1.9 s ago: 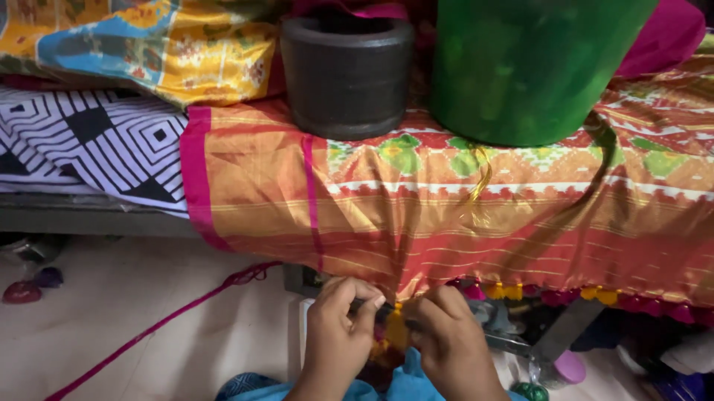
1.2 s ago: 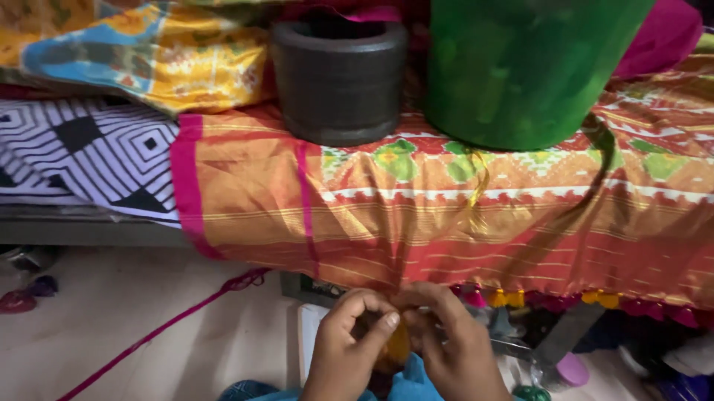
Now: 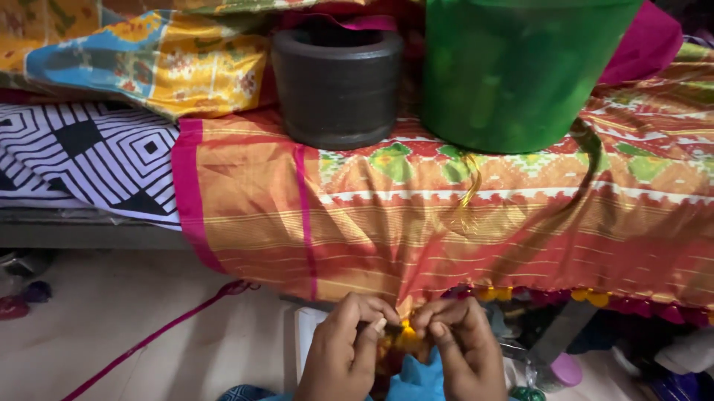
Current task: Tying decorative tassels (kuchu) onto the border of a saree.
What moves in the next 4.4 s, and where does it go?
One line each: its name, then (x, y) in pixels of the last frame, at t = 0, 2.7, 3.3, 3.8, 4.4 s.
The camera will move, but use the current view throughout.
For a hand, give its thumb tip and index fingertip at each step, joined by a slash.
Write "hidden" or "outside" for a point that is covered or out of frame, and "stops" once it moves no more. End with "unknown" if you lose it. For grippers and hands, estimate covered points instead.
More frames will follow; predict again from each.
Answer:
black stone mortar: (337, 86) (303, 97) (298, 101) (312, 122) hidden
green plastic container: (515, 72) (453, 22) (375, 65) (375, 65) hidden
yellow silk thread bundle: (406, 336) (398, 311) stops
left hand: (376, 320)/(377, 318) (200, 28)/(222, 45) (178, 82)/(196, 77) outside outside
right hand: (433, 325)/(438, 325) outside (525, 243)/(546, 224) unknown

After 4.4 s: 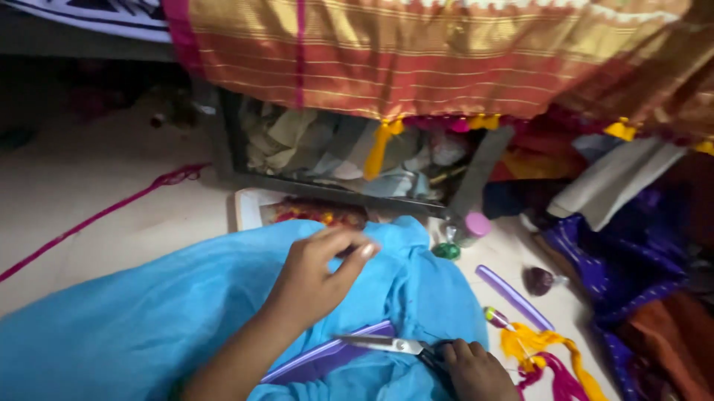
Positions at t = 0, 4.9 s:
yellow silk thread bundle: (377, 153) (428, 96)
left hand: (367, 250)/(369, 249) (442, 69)/(447, 71)

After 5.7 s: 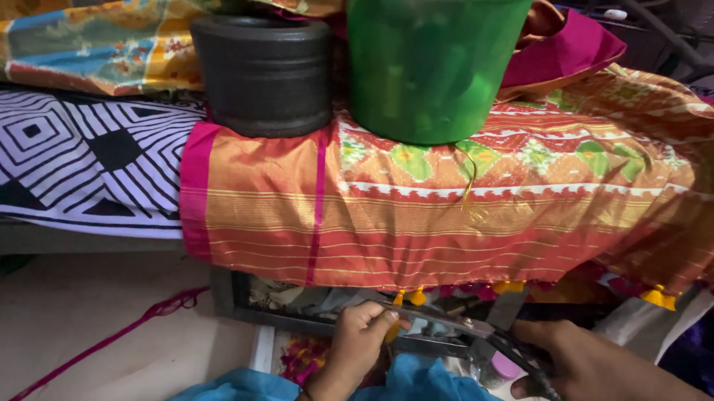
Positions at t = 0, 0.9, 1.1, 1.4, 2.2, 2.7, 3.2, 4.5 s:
yellow silk thread bundle: (393, 326) (363, 333) (385, 363) (373, 344) (364, 350) (359, 354) hidden (393, 373)
left hand: (395, 315)/(406, 323) (363, 334)/(370, 338) (380, 343)/(393, 350) (334, 321)/(350, 326) (349, 388)/(353, 384) (360, 346)/(360, 321) (407, 277)/(423, 284) outside/(371, 395)

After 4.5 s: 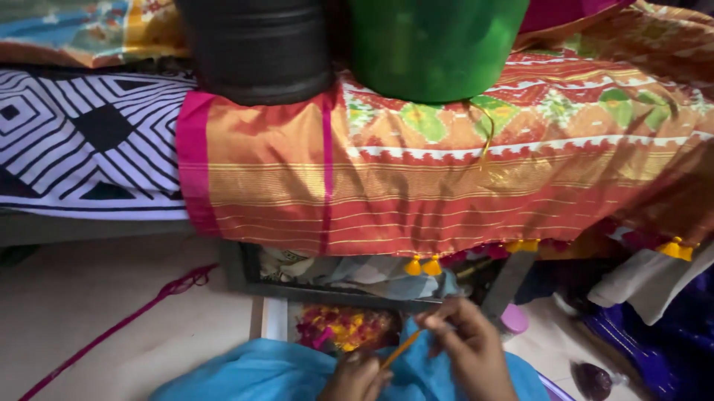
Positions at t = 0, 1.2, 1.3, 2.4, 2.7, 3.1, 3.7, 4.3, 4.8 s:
yellow silk thread bundle: (402, 348) outside outside hidden hidden hidden hidden hidden hidden
pink silk thread bundle: hidden hidden hidden outside outside outside outside outside (410, 369)
left hand: (382, 374)/(377, 364) outside outside (383, 398)/(389, 400) (384, 398)/(389, 400) outside outside outside (306, 327)/(317, 325)
right hand: (429, 325)/(431, 324) (419, 340)/(412, 335) (478, 338)/(468, 335) outside outside outside outside outside outside

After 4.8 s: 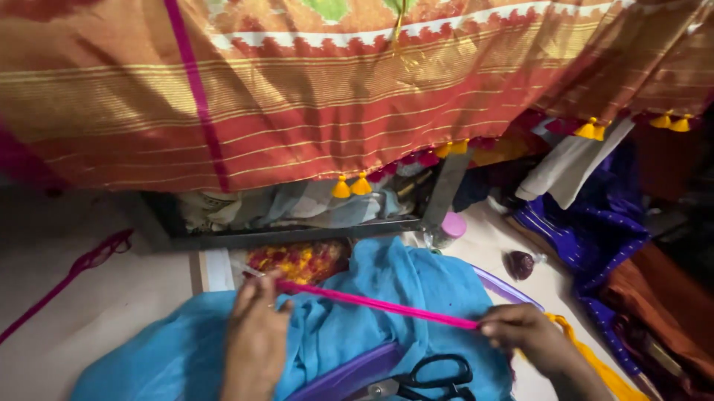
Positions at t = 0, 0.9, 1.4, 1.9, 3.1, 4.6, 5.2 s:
purple comb: (348, 373) (348, 373) (348, 373) (348, 373) (348, 373) (547, 289) (549, 287)
pink silk thread bundle: (379, 305) (351, 319) (353, 320) (362, 321) (374, 322) (368, 324) (365, 321)
left hand: (262, 284)/(275, 281) (227, 319)/(234, 312) (228, 317)/(236, 311) (229, 315)/(238, 310) (229, 318)/(237, 312) (202, 316)/(207, 312) (192, 322)/(199, 319)
right hand: (484, 331)/(479, 333) (471, 321)/(470, 315) (460, 325)/(458, 315) (483, 317)/(484, 301) (493, 286)/(496, 267) (518, 334)/(524, 325) (540, 319)/(543, 317)

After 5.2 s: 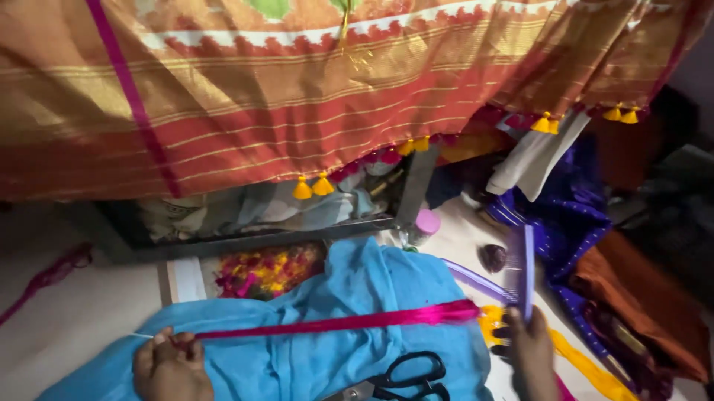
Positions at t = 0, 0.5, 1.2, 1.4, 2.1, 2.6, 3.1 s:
purple comb: (522, 278) (514, 271) (483, 273) (427, 295) (420, 290) (437, 278) (464, 271)
pink silk thread bundle: (340, 323) (406, 315) (425, 305) (419, 305) (401, 311) (391, 314) (390, 311)
left hand: (158, 335)/(166, 332) (380, 350)/(377, 345) (386, 335)/(385, 340) (375, 331)/(374, 337) (349, 350)/(348, 354) (340, 351)/(337, 355) (334, 346)/(332, 351)
right hand: (511, 311)/(514, 308) (508, 300)/(505, 298) (491, 315)/(497, 303) (479, 325)/(482, 313) (463, 332)/(460, 314) (459, 315)/(463, 306) (470, 310)/(477, 301)

